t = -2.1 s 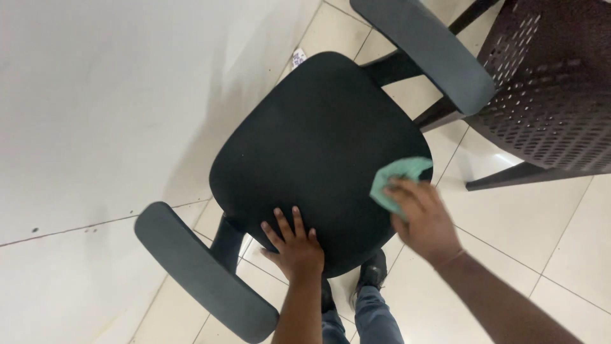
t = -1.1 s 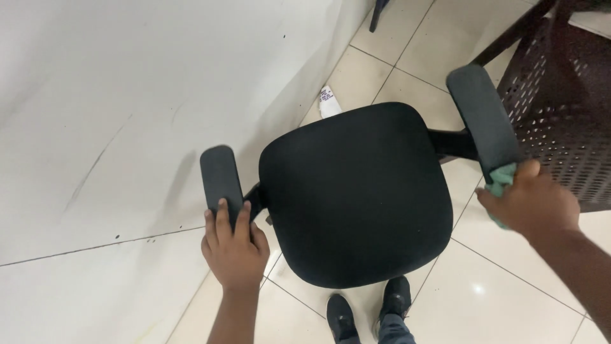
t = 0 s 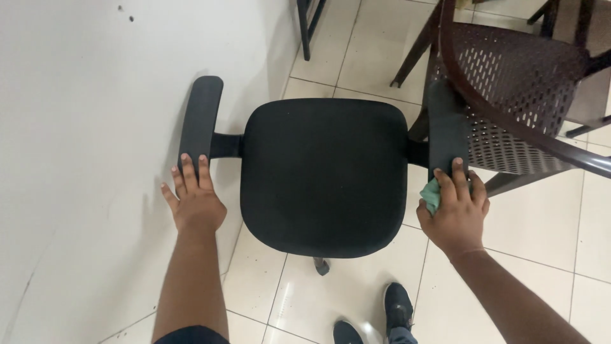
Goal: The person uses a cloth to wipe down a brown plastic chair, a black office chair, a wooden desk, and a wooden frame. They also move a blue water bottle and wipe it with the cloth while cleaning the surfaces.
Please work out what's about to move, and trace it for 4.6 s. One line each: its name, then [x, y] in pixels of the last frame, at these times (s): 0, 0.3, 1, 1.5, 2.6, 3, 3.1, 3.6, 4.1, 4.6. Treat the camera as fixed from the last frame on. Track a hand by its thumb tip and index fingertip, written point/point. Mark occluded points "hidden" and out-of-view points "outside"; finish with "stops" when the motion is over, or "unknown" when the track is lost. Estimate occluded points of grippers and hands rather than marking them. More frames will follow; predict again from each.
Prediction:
green cloth: [432, 196] [428, 194] [427, 202] [465, 142] [488, 248] [473, 272] [455, 250] [389, 193] [402, 158] [424, 148]
backless black office chair: [325, 177] [328, 168] [337, 156] [329, 154] [324, 140] [329, 130] [328, 133] [333, 124] [348, 88] [355, 84]
brown plastic chair: [511, 96] [511, 96] [511, 96] [559, 35] [482, 64] [480, 59] [467, 11] stops
left hand: [208, 203]/[201, 157] [213, 184]/[210, 140] [222, 158]/[224, 119] [237, 132]/[231, 99] [242, 99]/[249, 72] [244, 98]/[247, 70] [243, 99]/[247, 69] [244, 90]/[247, 59] [266, 52]/[267, 16] [274, 61]/[276, 26]
right hand: [425, 203]/[438, 171] [423, 204]/[436, 174] [424, 212]/[438, 186] [479, 146]/[492, 120] [499, 246]/[502, 259] [487, 270]/[493, 261] [462, 255]/[467, 232] [390, 201]/[402, 169] [406, 144]/[424, 110] [421, 132]/[426, 104]

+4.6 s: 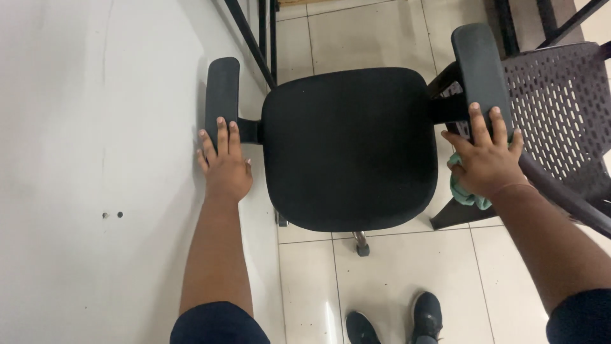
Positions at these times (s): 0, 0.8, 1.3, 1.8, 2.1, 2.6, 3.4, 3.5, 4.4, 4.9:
green cloth: [463, 189] [453, 188] [411, 168] [412, 142] [381, 112] [327, 133] [386, 258] [394, 266] outside [406, 218]
backless black office chair: [349, 149] [346, 143] [354, 153] [364, 164] [369, 163] [369, 172] [360, 181] [366, 190] [307, 322] [381, 166]
left hand: [246, 161]/[231, 124] [247, 143]/[240, 109] [320, 204]/[313, 176] [330, 214]/[322, 186] [333, 222]/[341, 193] [337, 201]/[326, 177] [326, 224]/[314, 187] [333, 231]/[319, 195] outside/[394, 304] [398, 202]/[411, 167]
right hand: [450, 169]/[441, 135] [442, 169]/[439, 140] [422, 157]/[433, 131] [388, 158]/[400, 129] [364, 132]/[368, 103] [323, 157]/[309, 132] [387, 258]/[382, 234] [396, 259]/[394, 236] outside/[384, 332] [473, 235]/[504, 201]

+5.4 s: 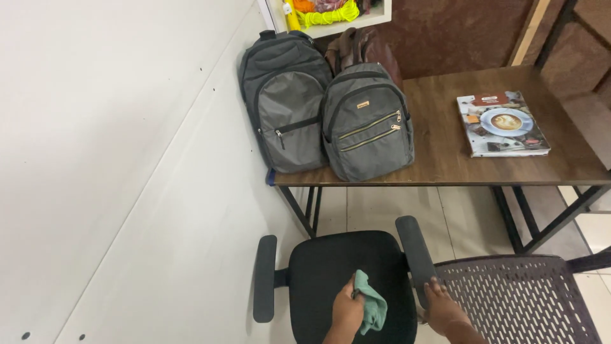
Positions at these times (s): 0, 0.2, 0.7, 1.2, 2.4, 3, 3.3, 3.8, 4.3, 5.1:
green cloth: [370, 303] [353, 292] [350, 304] [364, 291] outside hidden hidden outside hidden hidden
backless black office chair: [351, 289] [346, 288] [338, 296] [354, 308] [354, 308] [354, 308] hidden hidden hidden hidden
left hand: [358, 294]/[354, 276] [344, 282]/[337, 267] [340, 297]/[335, 280] [352, 285]/[350, 264] outside unknown
right hand: [420, 315]/[427, 286] [423, 324]/[424, 292] [424, 335]/[416, 310] [404, 302]/[417, 277] unknown

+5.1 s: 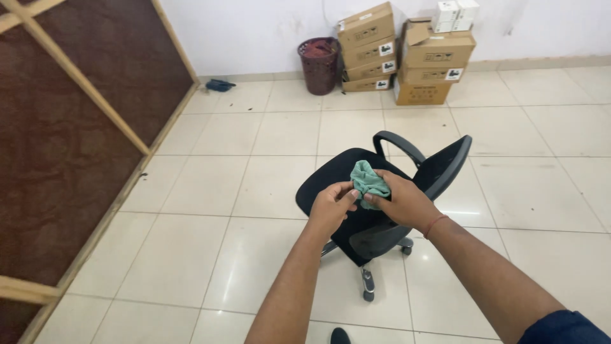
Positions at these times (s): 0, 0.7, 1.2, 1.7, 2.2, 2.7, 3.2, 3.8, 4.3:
green cloth: [368, 183] [423, 152] [402, 152] [400, 144] [391, 141] [370, 142] [331, 152] [272, 128] [227, 121]
black office chair with slotted backrest: [358, 203] [373, 179] [375, 165] [372, 156] [366, 164] [353, 161] [314, 167] [253, 148] [209, 134]
left hand: [358, 193]/[358, 187] [417, 173]/[406, 159] [422, 175]/[398, 178] [416, 177]/[404, 172] [416, 169]/[404, 167] [401, 164]/[389, 167] [351, 159]/[347, 176] [287, 131]/[287, 149] [240, 121]/[241, 138]
right hand: [366, 199]/[372, 174] [422, 160]/[428, 147] [407, 154]/[407, 149] [405, 147]/[405, 141] [395, 143]/[392, 135] [375, 143]/[369, 137] [336, 151]/[332, 146] [276, 127]/[273, 123] [229, 119]/[227, 116]

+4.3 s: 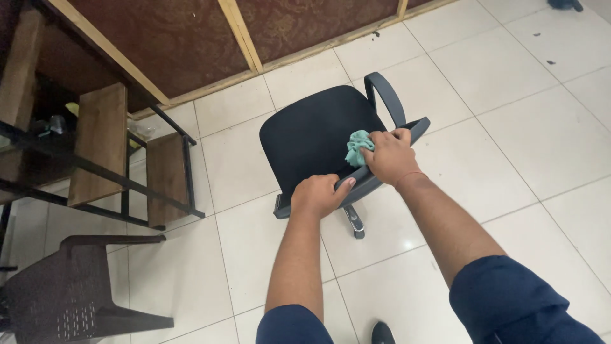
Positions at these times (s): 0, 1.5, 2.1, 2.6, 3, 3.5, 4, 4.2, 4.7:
green cloth: [359, 148] [348, 24] [342, 10] outside [324, 58] [322, 76] [321, 80] [302, 80] [320, 65]
black office chair with slotted backrest: [323, 143] [309, 53] [306, 52] [293, 63] [298, 84] [297, 87] [303, 91] [299, 91] [296, 89]
left hand: [355, 179]/[335, 196] [371, 42]/[364, 62] [378, 31]/[371, 47] [318, 87]/[315, 88] [292, 109]/[282, 104] [296, 103]/[286, 99] [293, 91]/[281, 85] [289, 90]/[278, 84] [286, 94]/[278, 89]
right hand: [363, 150]/[370, 140] [352, 24]/[349, 18] [348, 9]/[343, 2] outside [330, 63]/[326, 53] [323, 85]/[320, 73] [326, 77]/[326, 80] [308, 81]/[305, 80] [322, 75]/[318, 69]

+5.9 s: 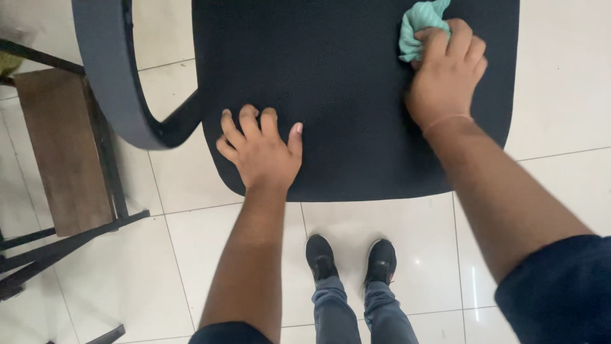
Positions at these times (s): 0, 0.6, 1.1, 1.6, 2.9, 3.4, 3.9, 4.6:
green cloth: [422, 29] [433, 69] [330, 181] [469, 15] hidden hidden [265, 122] [362, 178]
black office chair with slotted backrest: [355, 76] [374, 83] [363, 81] [371, 76] [334, 150] [326, 148] [354, 133] [357, 113]
left hand: [296, 127]/[274, 113] [290, 106]/[275, 118] [288, 111]/[284, 144] [290, 108]/[275, 129] [265, 114]/[239, 130] [257, 114]/[219, 119] [249, 118]/[202, 95] [307, 207]/[283, 181]
right hand: [413, 67]/[413, 44] [408, 103]/[412, 84] [343, 195]/[335, 182] [444, 64]/[462, 30] unknown

